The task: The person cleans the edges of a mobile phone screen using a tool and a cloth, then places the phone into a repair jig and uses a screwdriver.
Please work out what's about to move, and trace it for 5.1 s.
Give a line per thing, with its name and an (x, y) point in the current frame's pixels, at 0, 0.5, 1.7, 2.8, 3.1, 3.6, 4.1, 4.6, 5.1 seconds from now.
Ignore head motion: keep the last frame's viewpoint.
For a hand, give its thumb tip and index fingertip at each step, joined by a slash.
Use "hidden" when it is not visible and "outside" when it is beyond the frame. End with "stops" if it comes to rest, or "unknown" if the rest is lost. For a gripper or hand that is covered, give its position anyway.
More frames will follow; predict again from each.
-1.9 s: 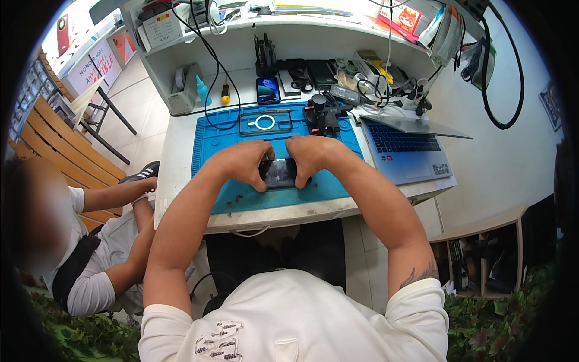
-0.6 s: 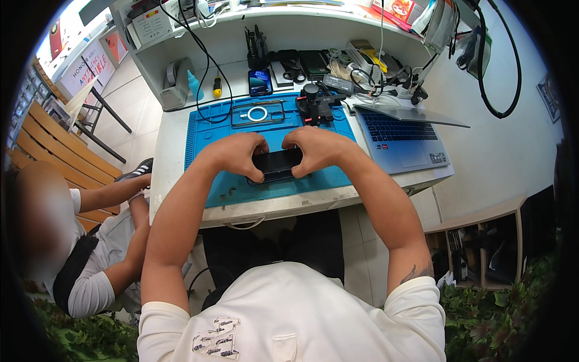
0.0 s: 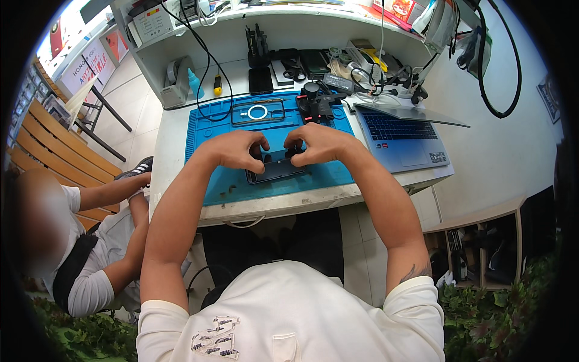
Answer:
left hand: (259, 172)/(262, 149) (254, 169)/(261, 149) (239, 164)/(252, 146) (241, 182)/(237, 163) (247, 193)/(245, 176) (249, 189)/(244, 188) (242, 179)/(234, 176) (241, 139)/(246, 136) (243, 141)/(248, 144)
right hand: (299, 162)/(291, 147) (295, 155)/(290, 147) (297, 137)/(290, 137) (303, 149)/(298, 143) stops

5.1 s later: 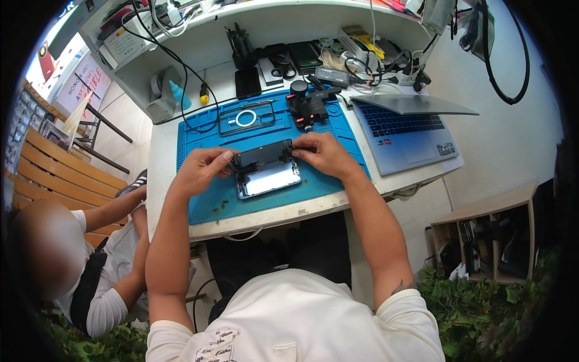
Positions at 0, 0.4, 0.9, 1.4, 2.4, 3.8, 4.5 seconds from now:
left hand: (230, 153)/(238, 154) (241, 182)/(243, 168) (245, 200)/(249, 166) (248, 200)/(250, 165) (259, 198)/(269, 162) (260, 199)/(269, 164) (274, 195)/(278, 161)
right hand: (293, 155)/(288, 148) (297, 159)/(289, 152) (305, 172)/(289, 148) (299, 186)/(287, 155) (304, 189)/(291, 157) (300, 188)/(292, 159) (302, 187)/(294, 155)

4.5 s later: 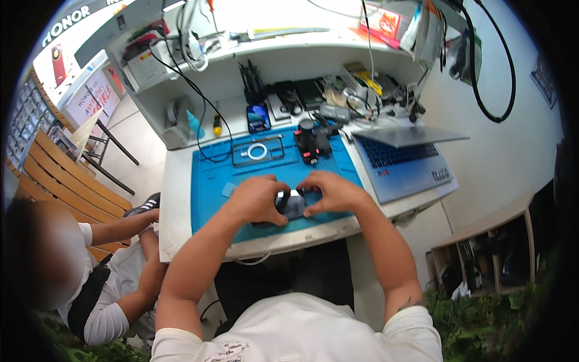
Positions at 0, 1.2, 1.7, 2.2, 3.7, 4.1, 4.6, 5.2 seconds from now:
light blue smartphone: (284, 206) (271, 211) (272, 216) (273, 220) (270, 204) (264, 195) (270, 202) (268, 202)
left hand: (281, 223)/(285, 193) (255, 191)/(264, 178) (257, 202)/(264, 196) (260, 202)/(265, 198) (256, 205)/(257, 196) (252, 185)/(258, 176) (253, 199)/(253, 187) (249, 185)/(248, 185)
right hand: (306, 216)/(299, 187) (283, 245)/(280, 212) (285, 243)/(279, 214) (283, 234)/(282, 214) (278, 202)/(281, 197) (277, 198)/(264, 176) (269, 212)/(268, 202) (260, 214)/(267, 191)

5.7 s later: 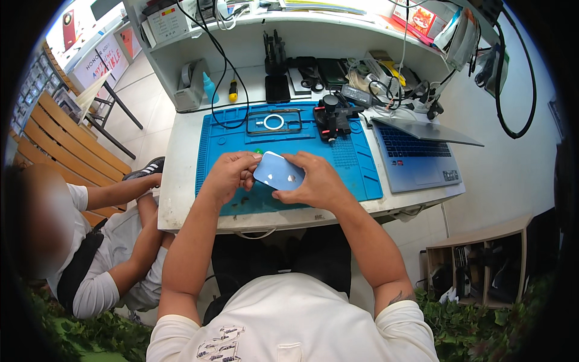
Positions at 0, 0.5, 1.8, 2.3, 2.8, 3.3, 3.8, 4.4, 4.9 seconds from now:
light blue smartphone: (283, 175) (285, 176) (301, 177) (299, 176) (295, 177) (287, 164) (280, 169) (243, 155) (283, 162)
left hand: (257, 153)/(263, 161) (259, 164)/(265, 162) (250, 172)/(244, 149) (250, 169)/(245, 157) (257, 153)/(249, 138) (264, 161)/(263, 152) (272, 194)/(269, 157) (237, 172)/(254, 167) (288, 189)/(270, 161)

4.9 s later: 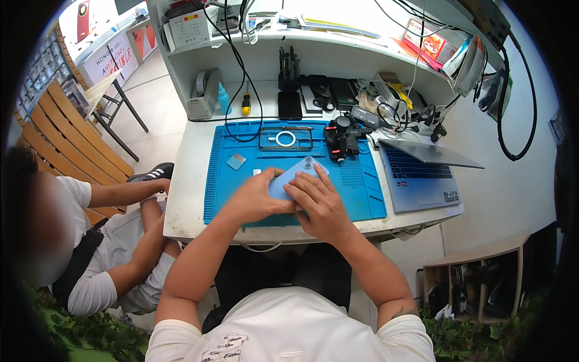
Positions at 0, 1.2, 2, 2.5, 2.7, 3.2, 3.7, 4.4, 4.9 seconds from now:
light blue smartphone: (293, 179) (320, 180) (259, 170) (268, 188) (275, 192) (220, 167) (203, 159) (181, 179) (197, 179)
black repair jig with round knob: (343, 138) (343, 138) (343, 138) (336, 140) (341, 152) (300, 189) stops
small green-handled scraper: (258, 173) (258, 173) (258, 173) (258, 173) (258, 173) (258, 173) (263, 177) (243, 161) (243, 161)
left hand: (297, 206)/(279, 177) (269, 132)/(269, 129) (245, 166)/(253, 167) (254, 180)/(258, 181) (266, 189)/(269, 187) (209, 164)/(215, 168) (192, 160)/(200, 159) (166, 180)/(175, 174) (180, 180)/(193, 168)
right hand: (298, 205)/(290, 184) (322, 179)/(328, 166) (348, 161)/(358, 120) (342, 157)/(340, 132) (346, 170)/(344, 146) (310, 206)/(308, 176) (264, 210)/(263, 201) (243, 200)/(244, 192) (309, 209)/(304, 174)

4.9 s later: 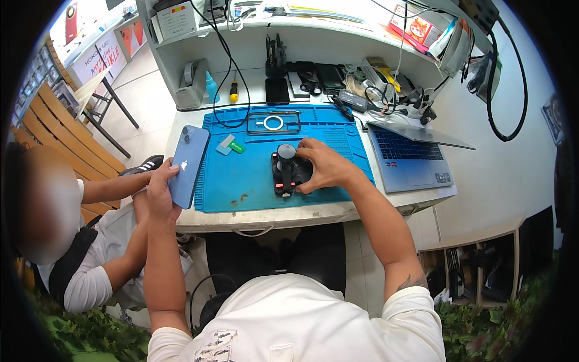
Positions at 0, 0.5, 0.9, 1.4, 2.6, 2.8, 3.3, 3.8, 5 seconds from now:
light blue smartphone: (187, 166) (205, 154) (278, 205) (312, 173) (308, 164) (311, 165) (314, 173) (299, 211) (290, 201)
black repair jig with round knob: (291, 170) (266, 163) (266, 163) (266, 163) (266, 163) (266, 163) (270, 166) stops
left hand: (171, 167)/(184, 155) (189, 152)/(202, 150) (276, 194)/(282, 189) (223, 164)/(230, 156) (225, 175)/(230, 170) (237, 182)/(234, 161) (268, 200)/(256, 156) (270, 210)/(264, 159) (260, 181)/(276, 196)
right hand: (300, 192)/(294, 157) (280, 191)/(280, 137) (282, 230)/(275, 175) (311, 194)/(312, 157) (306, 184)/(304, 152) (308, 186)/(310, 156) (308, 197)/(314, 168) (304, 216)/(290, 209) (284, 222)/(287, 180)

